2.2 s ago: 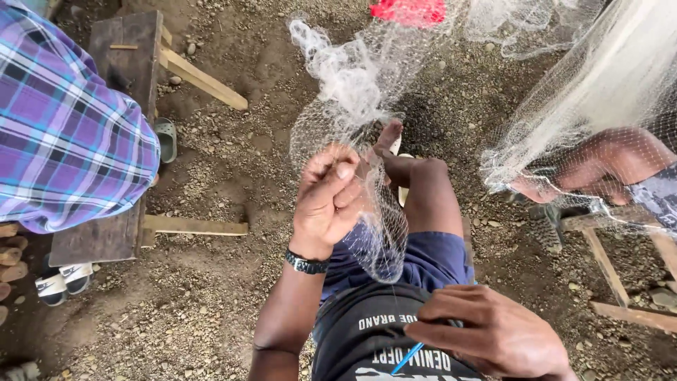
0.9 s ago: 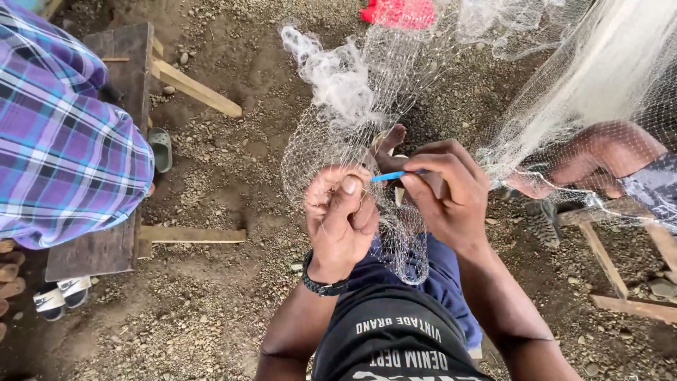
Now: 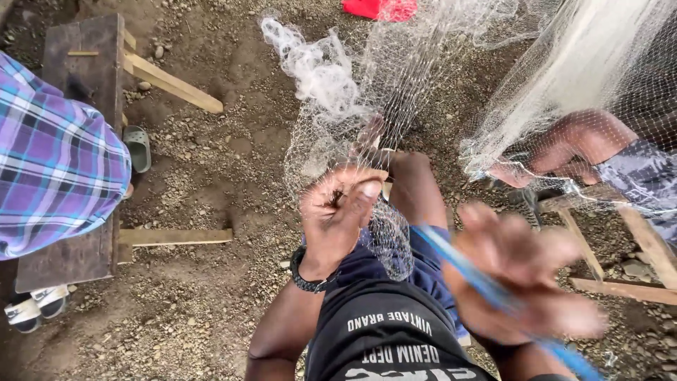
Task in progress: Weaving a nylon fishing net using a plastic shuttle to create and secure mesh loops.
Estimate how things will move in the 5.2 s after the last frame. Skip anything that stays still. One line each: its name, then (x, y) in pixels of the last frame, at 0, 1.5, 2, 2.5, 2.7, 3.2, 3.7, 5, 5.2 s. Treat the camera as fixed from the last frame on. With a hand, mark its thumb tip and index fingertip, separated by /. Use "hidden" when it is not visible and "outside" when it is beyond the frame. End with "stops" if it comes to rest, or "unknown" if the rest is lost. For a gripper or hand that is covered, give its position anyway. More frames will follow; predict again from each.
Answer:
blue plastic netting shuttle: (497, 296) (499, 314) (400, 235) (385, 232) (423, 192) (370, 133) (377, 137) (661, 232) outside
white nylon fishing net: (351, 132) (351, 137) (347, 115) (343, 118) (331, 111) (338, 101) (339, 106) (343, 120) (345, 119)
left hand: (376, 191)/(377, 173) (366, 201)/(363, 190) (363, 150)/(370, 139) (347, 145)/(354, 142) (329, 141)/(333, 134) (323, 142)/(331, 143) (330, 143)/(338, 143) (351, 161)/(355, 158) (362, 157)/(365, 153)
right hand: (501, 259)/(479, 266) (497, 308)/(462, 300) (380, 218)/(380, 211) (375, 224)/(370, 204) (437, 194)/(414, 177) (382, 126)/(375, 125) (390, 133)/(382, 133) outside (676, 208)/outside

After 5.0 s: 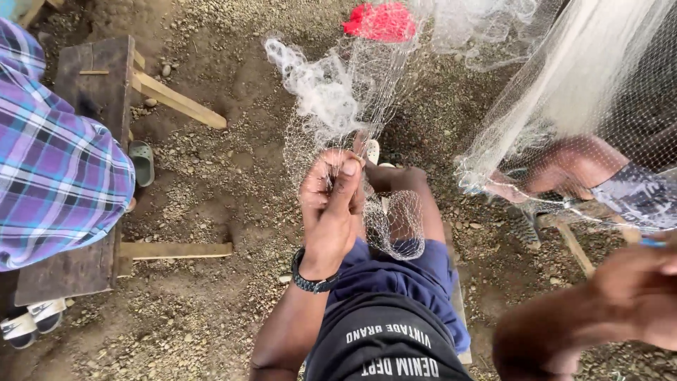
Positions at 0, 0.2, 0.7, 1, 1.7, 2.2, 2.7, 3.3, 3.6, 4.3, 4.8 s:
blue plastic netting shuttle: (654, 243) (671, 249) (466, 352) (368, 313) (516, 208) (509, 223) (433, 324) (406, 326) (402, 323) (331, 374) (449, 151)
white nylon fishing net: (345, 132) (347, 132) (357, 129) (358, 127) (353, 128) (332, 127) (340, 135) (351, 142) (353, 143) (342, 137) (353, 133)
left hand: (352, 171)/(356, 169) (363, 168)/(366, 164) (380, 180)/(380, 164) (367, 174)/(378, 180) (372, 173)/(376, 166) (332, 164)/(334, 155) (345, 174)/(347, 173) (357, 189)/(363, 187) (356, 189)/(364, 184) (363, 204)/(365, 187) (363, 196)/(360, 182)
right hand: outside/(676, 284) (668, 220)/(675, 230) (460, 351)/(419, 336) (382, 317)/(346, 287) (489, 192)/(460, 175) (488, 214)/(489, 197) (417, 303)/(401, 291) (394, 311)/(380, 294) (409, 302)/(378, 291) outside/(312, 323) (453, 151)/(447, 134)

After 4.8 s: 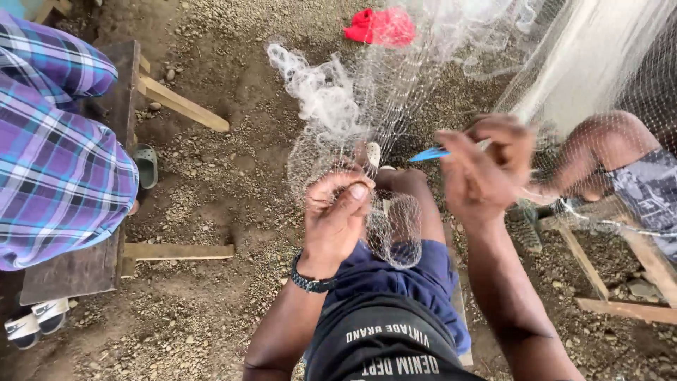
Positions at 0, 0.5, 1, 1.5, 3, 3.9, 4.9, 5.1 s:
blue plastic netting shuttle: (444, 151) (394, 183) (555, 301) (531, 271) (382, 235) (512, 252) (402, 184) (418, 212)
white nylon fishing net: (351, 135) (358, 139) (354, 134) (343, 136) (353, 146) (339, 146) (354, 146) (356, 147)
left hand: (362, 196)/(358, 182) (372, 204)/(373, 189) (380, 194)/(377, 179) (368, 197)/(364, 179) (382, 219)/(387, 189) (368, 206)/(364, 189) (373, 204)/(382, 197) (370, 203)/(377, 198)
right hand: (448, 151)/(442, 135) (401, 204)/(401, 168) outside/(627, 327) (508, 277)/(501, 249) (365, 228)/(369, 213) (506, 249)/(484, 237) (407, 183)/(403, 162) (422, 211)/(423, 181)

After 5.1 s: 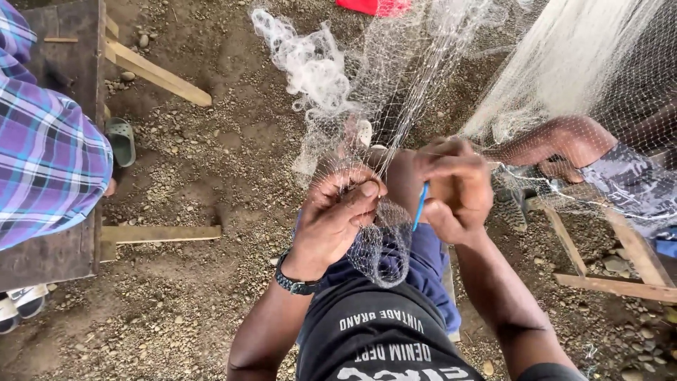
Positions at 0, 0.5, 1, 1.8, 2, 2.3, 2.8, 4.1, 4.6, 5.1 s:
blue plastic netting shuttle: (422, 201) (476, 222) (517, 194) (578, 167) (593, 161) (614, 152) (556, 307) (349, 204) (490, 248) (558, 299)
white nylon fishing net: (355, 129) (352, 127) (329, 127) (334, 127) (337, 125) (339, 125) (338, 124) (336, 128) stops
left hand: (370, 191)/(378, 186) (373, 184)/(378, 174) (352, 194)/(353, 166) (324, 178)/(347, 165) (323, 176)/(352, 173) (337, 182)/(352, 171) (357, 202)/(357, 187) (348, 192)/(348, 176) (351, 208)/(351, 187) (357, 208)/(354, 183)
right hand: (426, 200)/(429, 168) (450, 239)/(449, 191) (496, 180)/(492, 148) (607, 25)/(608, 13) unknown

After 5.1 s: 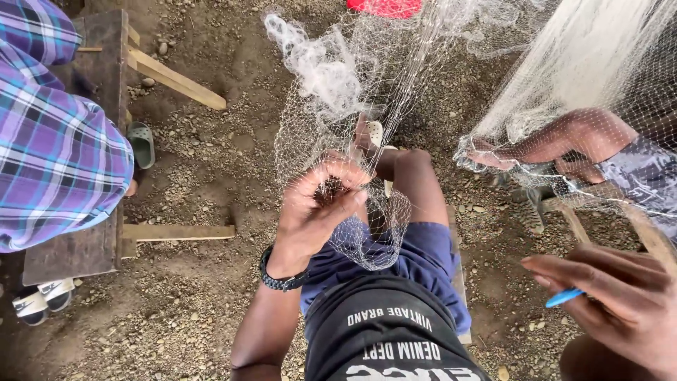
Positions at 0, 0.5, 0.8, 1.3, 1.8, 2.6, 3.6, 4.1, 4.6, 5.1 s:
blue plastic netting shuttle: (567, 295) (624, 342) (596, 299) (497, 241) (465, 245) (478, 246) (387, 135) (494, 184) (658, 230) (495, 254)
white nylon fishing net: (341, 127) (352, 125) (351, 120) (315, 116) (315, 121) (336, 126) (345, 125) (350, 127) (345, 131) (361, 128)
left hand: (363, 203)/(359, 177) (375, 188)/(375, 174) (363, 182)/(359, 165) (303, 151)/(308, 149) (278, 146)/(290, 149) (284, 155)/(301, 158) (292, 156)/(308, 165) (312, 161)/(322, 157) (319, 164)/(333, 173) (370, 185)/(368, 161)
right hand: (539, 291)/(529, 261) (561, 317)/(554, 297) (555, 260)/(573, 269) (467, 237)/(465, 229) (440, 240)/(435, 236) (486, 246)/(445, 222) (404, 128)/(392, 125) (543, 211)/(543, 172) (628, 225)/(593, 207) (499, 264)/(472, 246)

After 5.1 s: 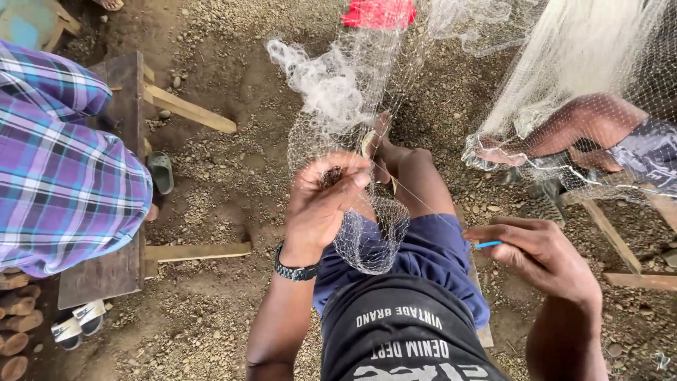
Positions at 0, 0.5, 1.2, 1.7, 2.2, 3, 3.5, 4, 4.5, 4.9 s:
blue plastic netting shuttle: (491, 244) (366, 315) (454, 184) (588, 146) (439, 295) (423, 306) (416, 323) (470, 190) (405, 173) (383, 201)
white nylon fishing net: (343, 132) (345, 127) (355, 130) (323, 122) (333, 131) (346, 133) (348, 134) (353, 133) (365, 128) (376, 134)
left hand: (357, 185)/(352, 162) (381, 189)/(362, 175) (360, 170)/(366, 173) (324, 156)/(321, 149) (332, 161)/(345, 164) (351, 176)/(362, 175) (374, 201)/(371, 182) (376, 193)/(370, 178) (374, 198)/(369, 180) (381, 199)/(379, 188)
right hand: (494, 254)/(469, 239) (385, 319)/(347, 300) (451, 190)/(420, 161) (561, 138)/(548, 134) (427, 274)/(413, 260) (420, 286)/(397, 272) (415, 314)/(387, 283) (416, 169)/(461, 148) (422, 177)/(419, 161) (389, 210)/(403, 185)

